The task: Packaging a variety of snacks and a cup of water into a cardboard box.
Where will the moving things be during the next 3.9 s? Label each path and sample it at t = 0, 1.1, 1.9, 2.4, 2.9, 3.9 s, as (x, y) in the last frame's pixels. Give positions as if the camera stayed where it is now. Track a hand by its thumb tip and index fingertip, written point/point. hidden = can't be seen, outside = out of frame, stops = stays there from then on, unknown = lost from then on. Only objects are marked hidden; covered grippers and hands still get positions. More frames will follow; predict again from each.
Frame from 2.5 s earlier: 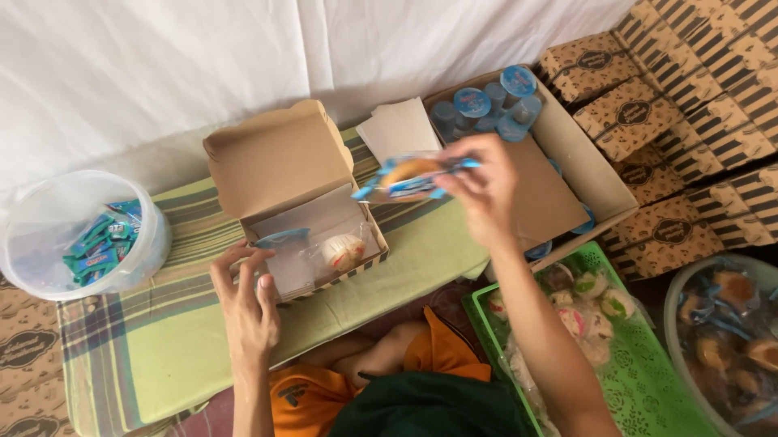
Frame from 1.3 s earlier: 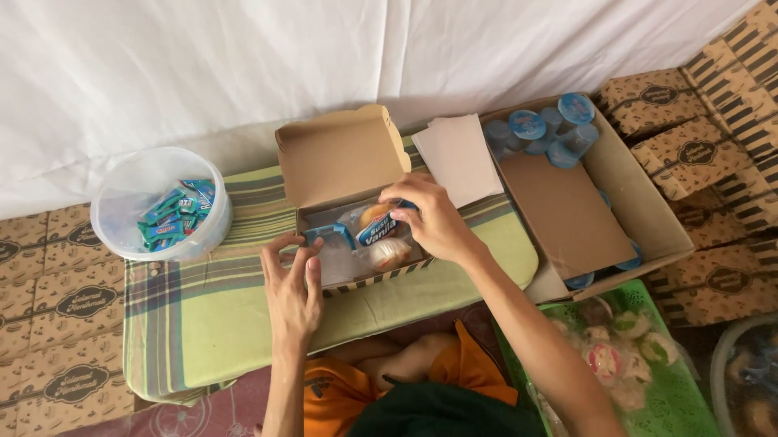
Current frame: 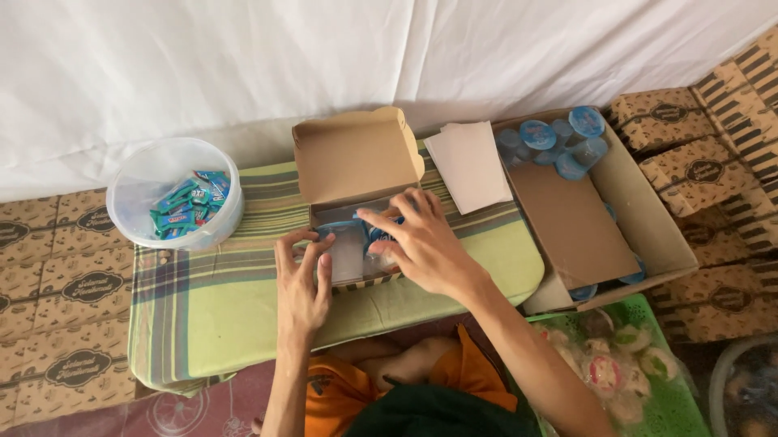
Susu Vanila bread packet: (383, 232) (390, 224) (395, 223) stops
left hand: (327, 256)/(335, 239) (326, 257)/(334, 237) (385, 218)/(351, 219) (391, 205)/(351, 234) (390, 206)/(351, 218) (206, 172)/(181, 163)
right hand: (368, 246)/(361, 217) (433, 229)/(408, 202) (440, 232)/(414, 204) stops

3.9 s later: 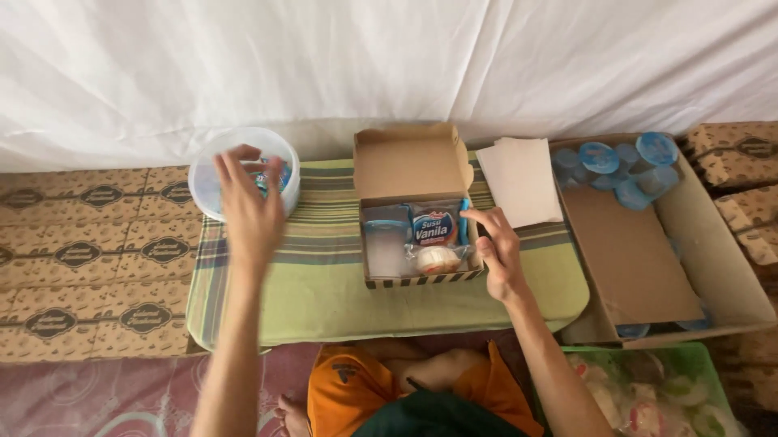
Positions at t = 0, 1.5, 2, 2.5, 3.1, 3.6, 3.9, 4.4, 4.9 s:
small Relaxa candy packet: hidden (340, 207) (387, 216) (406, 232) (417, 230) (425, 229) (434, 229) (436, 227) (433, 221)
left hand: (277, 159)/(257, 150) (345, 225)/(353, 187) (395, 240)/(400, 197) (414, 250)/(417, 223) (414, 224)/(411, 215) (425, 243)/(425, 221) (439, 240)/(435, 227) (439, 226)/(432, 220) (437, 216)/(431, 209)
right hand: (481, 238)/(460, 216) (484, 237)/(462, 215) (484, 234)/(462, 214) (484, 236)/(461, 214) (473, 245)/(473, 209) (468, 255)/(457, 232) (468, 252)/(457, 231) (469, 250)/(464, 226) (471, 249)/(465, 224)

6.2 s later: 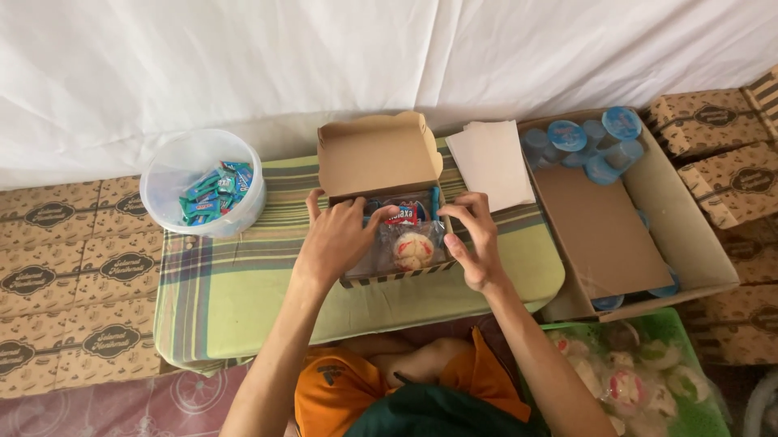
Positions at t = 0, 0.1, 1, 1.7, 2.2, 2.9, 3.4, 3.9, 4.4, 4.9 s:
left hand: (393, 205)/(363, 210) (386, 209)/(357, 209) (317, 197)/(312, 175) (321, 221)/(321, 202) (320, 249)/(323, 217) (378, 283)/(347, 235) (375, 281)/(343, 238) (416, 262)/(410, 240) (445, 224)/(433, 185) (351, 209)/(334, 179)
right hand: (446, 239)/(434, 217) (445, 239)/(434, 217) (457, 227)/(446, 200) (454, 232)/(443, 198) (468, 218)/(442, 192) (461, 220)/(443, 198) (455, 221)/(441, 199) (450, 226)/(438, 198) (444, 216)/(433, 205) (449, 213)/(432, 202)

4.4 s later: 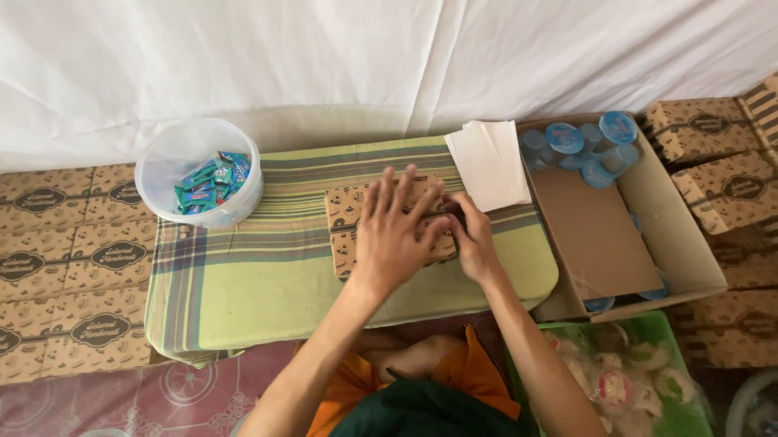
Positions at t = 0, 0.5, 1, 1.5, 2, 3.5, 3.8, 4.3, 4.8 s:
patterned cardboard snack box: (389, 227) (381, 219) (378, 220) (387, 224) (409, 213) (30, 234) (40, 232) (23, 216) outside
left hand: (449, 222)/(438, 182) (356, 204)/(339, 173) (339, 208)/(328, 175) (338, 223)/(335, 231) (356, 226)/(343, 204) (4, 243)/outside (20, 247)/(11, 265) (62, 243)/(43, 235) (36, 217)/(21, 207)
right hand: (449, 213)/(437, 202) (453, 211)/(437, 199) (458, 217)/(440, 191) (439, 231)/(433, 176) (460, 225)/(465, 176) (441, 230)/(427, 211) (437, 231)/(424, 211) (437, 232)/(424, 213) (429, 235)/(421, 215)

